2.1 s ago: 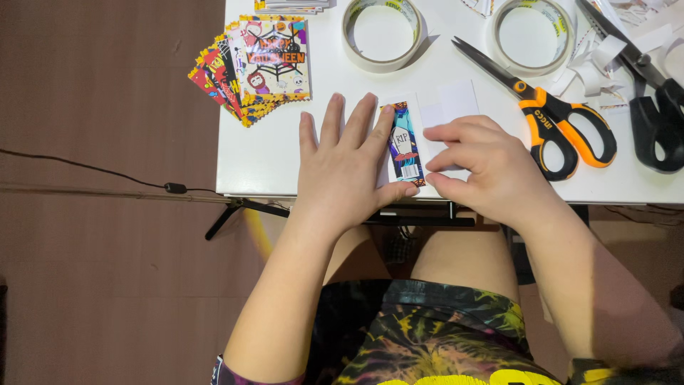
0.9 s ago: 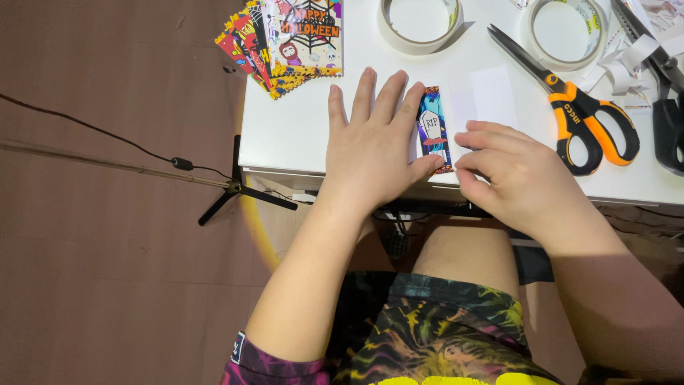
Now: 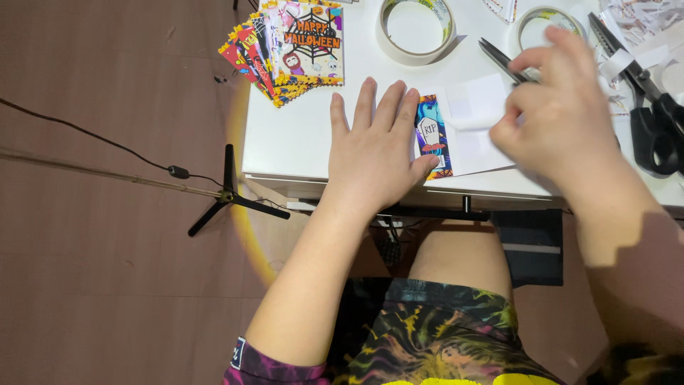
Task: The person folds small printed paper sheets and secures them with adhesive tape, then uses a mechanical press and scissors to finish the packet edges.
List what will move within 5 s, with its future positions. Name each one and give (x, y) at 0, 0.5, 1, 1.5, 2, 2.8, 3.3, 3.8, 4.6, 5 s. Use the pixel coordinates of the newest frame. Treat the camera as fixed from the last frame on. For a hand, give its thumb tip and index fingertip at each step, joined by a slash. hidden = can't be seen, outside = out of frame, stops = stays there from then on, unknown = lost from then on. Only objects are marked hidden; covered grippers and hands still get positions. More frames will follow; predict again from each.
purple Halloween paper packet: (460, 129) (464, 130) (463, 131) (449, 132) stops
white tape backing strip: (477, 120) (604, 51) hidden hidden hidden hidden hidden hidden hidden hidden
left hand: (436, 158)/(411, 90) (437, 160)/(436, 108) (437, 163)/(433, 107) (438, 162)/(435, 104) (440, 161)/(437, 104) (439, 159)/(437, 103) (442, 159)/(451, 116) (441, 158)/(452, 119) (435, 161)/(417, 110) (439, 160)/(449, 121)
right hand: (510, 104)/(514, 105) (578, 104)/(563, 101) (510, 128)/(497, 121) (480, 143)/(467, 128) (471, 148)/(466, 128) (469, 147)/(465, 127) (468, 147)/(463, 126) (468, 145)/(459, 125) (457, 147)/(437, 110) (478, 199)/(453, 170)

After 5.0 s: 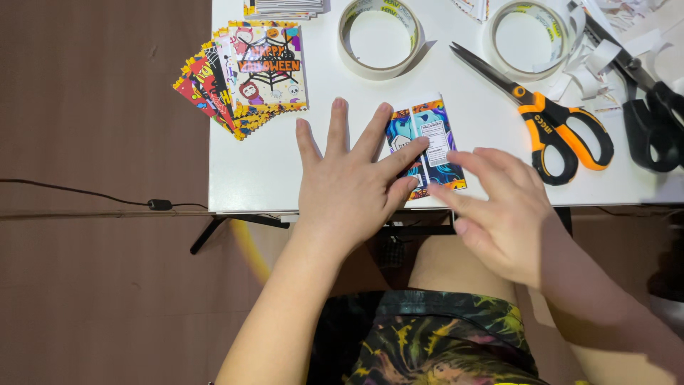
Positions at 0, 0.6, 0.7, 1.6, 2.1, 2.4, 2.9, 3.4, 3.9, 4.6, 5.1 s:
purple Halloween paper packet: (423, 147) (421, 151) (423, 151) (423, 151) (426, 152) (425, 151) (426, 145) (444, 168) (431, 142) (456, 253) (469, 247)
left hand: (416, 181)/(423, 138) (414, 182)/(422, 139) (413, 182)/(422, 139) (415, 181)/(422, 137) (420, 182)/(424, 134) (419, 182)/(422, 135) (447, 217)/(450, 181) (455, 131)/(444, 85) (453, 163)/(427, 111) (445, 236)/(434, 208) (460, 266)/(440, 218)
right hand: (462, 218)/(432, 190) (442, 151)/(432, 108) (442, 140)/(431, 99) (476, 199)/(460, 176) (456, 217)/(445, 176) (454, 216)/(446, 184) (466, 212)/(459, 178) (457, 216)/(463, 187) (457, 210)/(466, 184) (491, 247)/(489, 217) (497, 237)/(492, 221)

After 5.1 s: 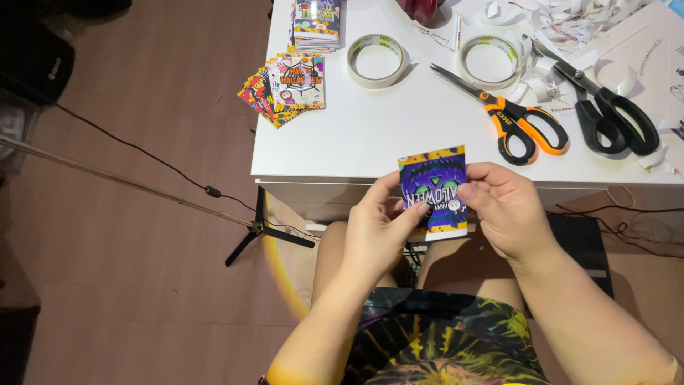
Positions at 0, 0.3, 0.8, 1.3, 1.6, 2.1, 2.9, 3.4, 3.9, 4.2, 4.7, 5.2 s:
purple Halloween paper packet: (434, 194) (435, 197) (414, 140) (381, 124) (384, 137) (377, 143) (310, 120) (340, 101) (418, 89) (424, 72) (418, 86) (427, 83)
dark red paper crimper: (420, 9) (420, 9) (420, 9) (420, 9) outside outside (386, 136) (395, 121) (387, 120) (387, 120) (387, 120) (385, 112)
left hand: (425, 204)/(411, 171) (416, 206)/(424, 190) (345, 140)/(345, 131) (343, 115)/(361, 118) (356, 120)/(358, 147) (363, 131)/(363, 95) (282, 110)/(270, 100) (319, 97)/(310, 86) (394, 72)/(394, 62) (393, 96)/(394, 69) (393, 108)/(390, 91) (357, 82)/(367, 63)
right hand: (455, 186)/(453, 176) (440, 194)/(452, 142) (438, 137)/(454, 147) outside (385, 2)/outside outside (435, 169)/(435, 120) (456, 154)/(442, 115) (433, 113)/(432, 100) (440, 97)/(441, 88) (428, 99)/(427, 91) (437, 99)/(445, 94)

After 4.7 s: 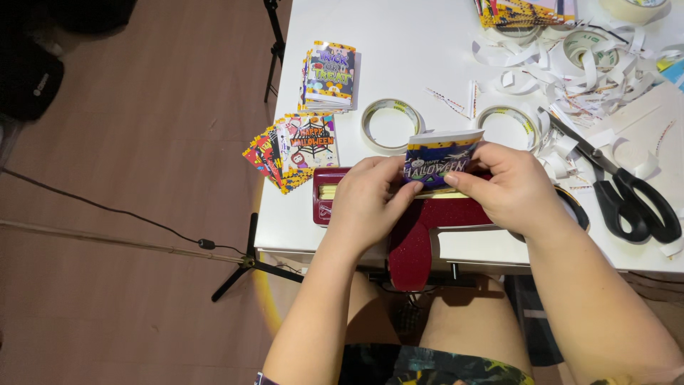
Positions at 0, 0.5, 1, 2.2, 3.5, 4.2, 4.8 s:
purple Halloween paper packet: (441, 163) (449, 156) (436, 166) (457, 174) (466, 201) (469, 191) (527, 205)
dark red paper crimper: (411, 203) (412, 199) (408, 190) (422, 201) (423, 225) (428, 225) (473, 233)
left hand: (415, 185)/(411, 166) (380, 160)/(391, 139) (361, 157)/(366, 130) (427, 184)/(402, 190) (435, 204)/(410, 205) (437, 189)/(434, 173) (505, 195)/(489, 189)
right hand: (450, 175)/(450, 166) (459, 174)/(468, 170) (454, 176)/(452, 168) (531, 214)/(527, 197) (538, 269)/(537, 247) (545, 269)/(535, 265) (597, 291)/(586, 295)

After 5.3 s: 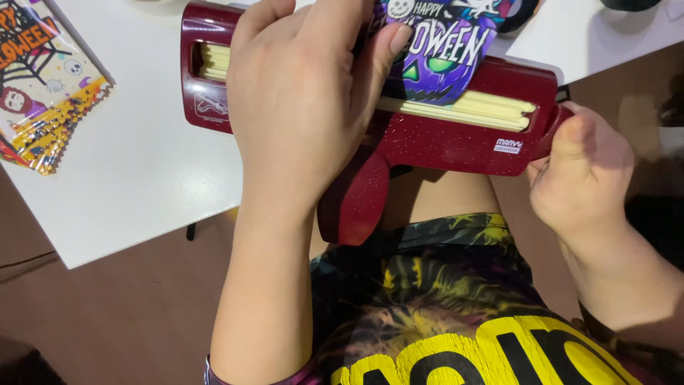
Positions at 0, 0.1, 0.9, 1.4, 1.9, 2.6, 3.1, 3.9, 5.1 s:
purple Halloween paper packet: (438, 47) (435, 43) outside (524, 6) (538, 14) (526, 3) (498, 16) (522, 12) (597, 56)
dark red paper crimper: (376, 107) (377, 107) (431, 91) (430, 90) (435, 88) (421, 79) (417, 88) (429, 85) (432, 51)
left hand: (394, 22)/(359, 38) (394, 24)/(361, 27) (433, 25)/outside outside (435, 81)/outside (468, 56)/outside (478, 51)/(419, 35) (458, 27)/(426, 20) (585, 33)/(584, 1)
right hand: (578, 127)/(543, 160) (577, 116)/(542, 157) (637, 122)/(602, 95) (640, 63)/(593, 106) (657, 94)/(601, 88) (639, 44)/(595, 104) (652, 103)/(591, 98) (642, 63)/(597, 96) outside

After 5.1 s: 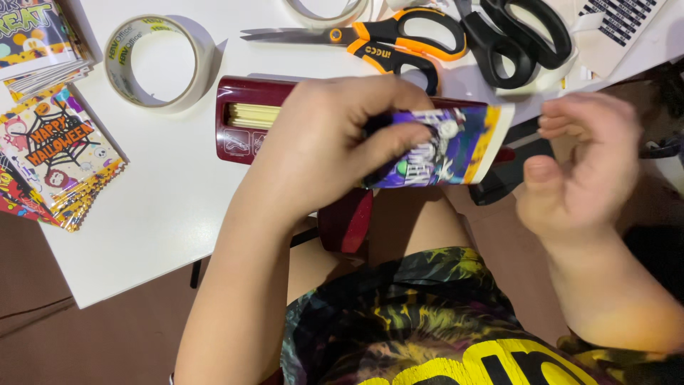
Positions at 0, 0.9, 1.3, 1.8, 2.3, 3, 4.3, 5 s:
purple Halloween paper packet: (438, 144) (497, 50) (481, 46) (451, 97) (451, 97) (463, 115) (420, 100) (405, 106)
dark red paper crimper: (353, 139) (353, 139) (353, 139) (346, 127) (350, 125) (357, 127) (353, 136) (338, 144)
left hand: (425, 132)/(425, 112) (404, 111)/(395, 106) (385, 113)/(374, 90) (262, 43)/(296, 30) (290, 54)/(320, 44) (323, 69)/(340, 50) (414, 114)/(415, 83) (405, 121)/(407, 96)
right hand: (542, 158)/(560, 105) (476, 120)/(541, 78) (456, 128)/(520, 62) (448, 122)/(466, 83) (444, 115)/(468, 81) (434, 126)/(442, 111) (485, 144)/(505, 98) (512, 171)/(500, 183)

